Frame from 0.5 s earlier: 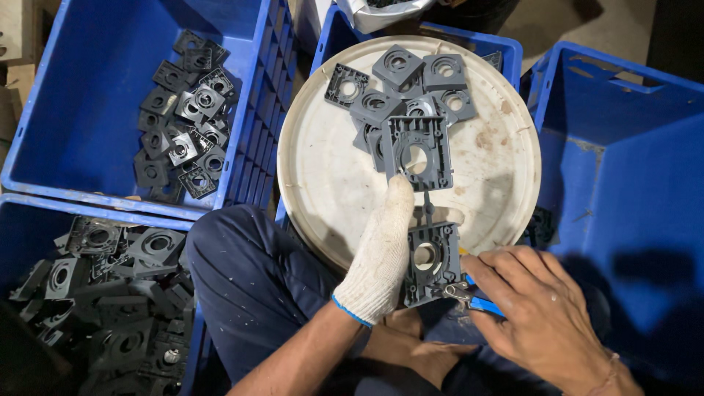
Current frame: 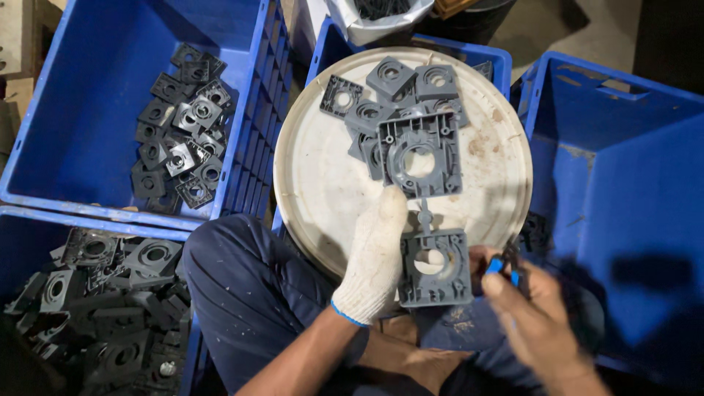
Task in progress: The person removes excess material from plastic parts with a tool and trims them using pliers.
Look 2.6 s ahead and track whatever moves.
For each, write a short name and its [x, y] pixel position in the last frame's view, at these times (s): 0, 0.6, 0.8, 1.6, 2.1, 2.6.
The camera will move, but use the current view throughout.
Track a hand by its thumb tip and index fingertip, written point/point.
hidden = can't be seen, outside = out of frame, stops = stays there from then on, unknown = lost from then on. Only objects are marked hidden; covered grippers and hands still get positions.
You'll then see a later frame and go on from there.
pair of grey plastic plates joined by a sprue: [426, 211] [400, 213] [421, 225] [454, 236] [423, 247] [423, 244]
blue-handled cutting pliers: [506, 265] [453, 290] [475, 254] [469, 259] [495, 250] [460, 262]
left hand: [398, 197]/[419, 207] [391, 193]/[415, 212] [405, 204]/[413, 220] [445, 223]/[453, 221] [428, 232]/[424, 241] [425, 225]/[423, 191]
right hand: [478, 284]/[473, 261] [436, 306]/[438, 260] [474, 273]/[475, 236] [462, 269]/[451, 229] [483, 260]/[479, 248] [449, 262]/[445, 252]

